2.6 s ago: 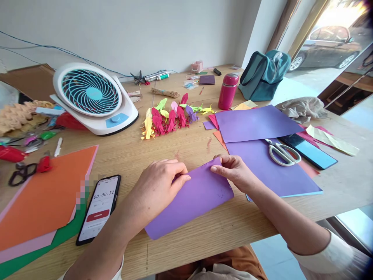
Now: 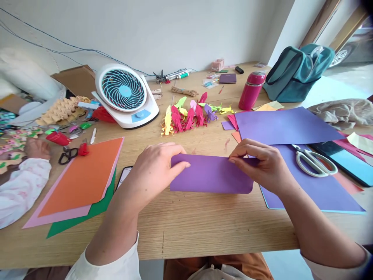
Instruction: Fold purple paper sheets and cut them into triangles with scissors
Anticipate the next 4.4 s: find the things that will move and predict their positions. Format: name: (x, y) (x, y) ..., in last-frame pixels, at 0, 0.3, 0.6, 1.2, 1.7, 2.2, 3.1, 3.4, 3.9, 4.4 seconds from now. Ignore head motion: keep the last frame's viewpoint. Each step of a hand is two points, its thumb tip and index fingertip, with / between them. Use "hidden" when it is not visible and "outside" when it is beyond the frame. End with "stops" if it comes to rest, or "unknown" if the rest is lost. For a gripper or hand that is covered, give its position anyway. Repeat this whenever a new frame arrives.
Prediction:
folded purple paper sheet: (212, 174) (212, 171) (213, 167) (213, 166) (212, 166) (213, 166) (211, 169) (213, 177) (219, 200) (216, 209)
left hand: (187, 163)/(184, 163) (188, 156)/(183, 157) (190, 153)/(188, 154) (189, 146)/(186, 151) (189, 146)/(186, 150) (190, 146)/(186, 151) (191, 148)/(187, 152) (191, 156)/(184, 162) (188, 177)/(183, 181) (202, 179)/(203, 184)
right hand: (234, 158)/(233, 163) (235, 157)/(234, 161) (237, 155)/(235, 159) (238, 152)/(236, 156) (236, 151)/(236, 156) (236, 153)/(236, 158) (234, 157)/(234, 162) (241, 164)/(240, 169) (231, 175)/(230, 180) (221, 177)/(220, 182)

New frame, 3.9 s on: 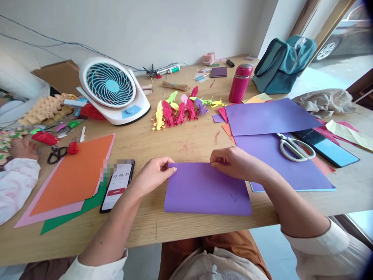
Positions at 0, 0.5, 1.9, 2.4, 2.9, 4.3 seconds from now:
folded purple paper sheet: (207, 188) (205, 196) (203, 198) (202, 197) stops
left hand: (178, 169)/(174, 173) (191, 170)/(192, 175) (192, 175)/(193, 180) (190, 180)/(194, 183) (192, 181)/(195, 181) (200, 190)/(200, 184)
right hand: (218, 165)/(217, 169) (209, 168)/(209, 172) (203, 170)/(204, 175) (208, 182)/(200, 182) unknown

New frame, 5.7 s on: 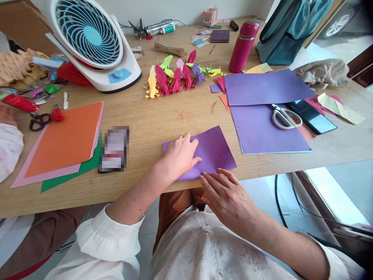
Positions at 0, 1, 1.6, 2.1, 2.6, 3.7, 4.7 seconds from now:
left hand: (199, 158)/(194, 147) (203, 176)/(196, 144) (199, 174)/(196, 146) (199, 174)/(196, 144) (199, 174)/(196, 143) (200, 175)/(196, 141) (201, 170)/(198, 152)
right hand: (202, 193)/(200, 179) (214, 196)/(211, 198) (209, 198)/(205, 201) (211, 202)/(206, 203) (216, 202)/(210, 202) (232, 192)/(231, 195) (201, 151)/(192, 142)

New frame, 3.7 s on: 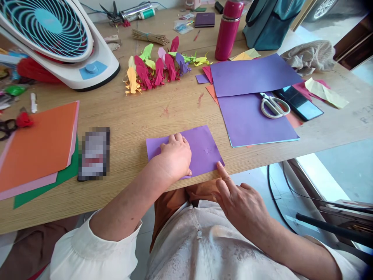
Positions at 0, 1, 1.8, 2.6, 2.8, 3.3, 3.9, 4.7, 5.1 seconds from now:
left hand: (188, 173)/(183, 138) (189, 168)/(185, 150) (204, 190)/(205, 174) (199, 192)/(195, 176) (196, 191)/(192, 177) (188, 192)/(183, 181) (177, 193)/(174, 186) (167, 202)/(163, 188) (153, 187)/(155, 180)
right hand: (222, 188)/(221, 191) (189, 148)/(179, 140) (180, 151)/(173, 140) stops

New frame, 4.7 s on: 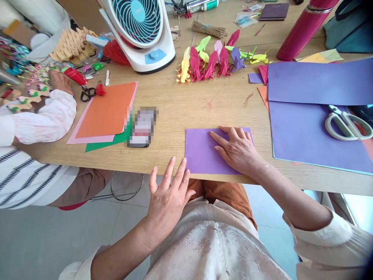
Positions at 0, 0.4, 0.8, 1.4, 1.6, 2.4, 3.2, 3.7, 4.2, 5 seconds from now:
folded purple paper sheet: (219, 151) (219, 151) (220, 151) (220, 154) (219, 152) (217, 164) (240, 122) (212, 143) (198, 145) (212, 132)
left hand: (194, 187)/(193, 173) (186, 169)/(188, 164) (200, 147)/(193, 129) (205, 133)/(202, 128) (209, 127)/(205, 120) (197, 143)/(196, 142) (150, 122)/(173, 119) (191, 121)/(187, 125) (201, 114)/(204, 121) (190, 132)/(199, 131)
right hand: (217, 146)/(211, 133) (216, 145)/(211, 133) (219, 141)/(220, 125) (218, 132)/(218, 130) (217, 130)/(215, 121) (219, 137)/(216, 135) (253, 146)/(250, 161) (224, 146)/(217, 157) (238, 138)/(238, 127) (219, 167)/(212, 147)

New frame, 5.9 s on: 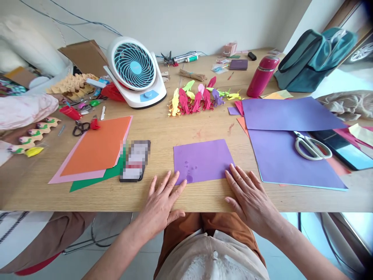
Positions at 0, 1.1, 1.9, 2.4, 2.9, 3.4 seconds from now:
folded purple paper sheet: (204, 161) (204, 163) (205, 162) (210, 151) (207, 142) (187, 116)
left hand: (187, 215)/(187, 181) (179, 182)/(178, 165) (178, 181)/(176, 160) (182, 169)/(175, 148) (176, 160)/(179, 153) (162, 126)/(158, 129)
right hand: (227, 195)/(227, 171) (239, 162)/(235, 156) (232, 163)/(230, 156) (242, 152)/(241, 149) (245, 143)/(240, 140) (234, 127)/(231, 117)

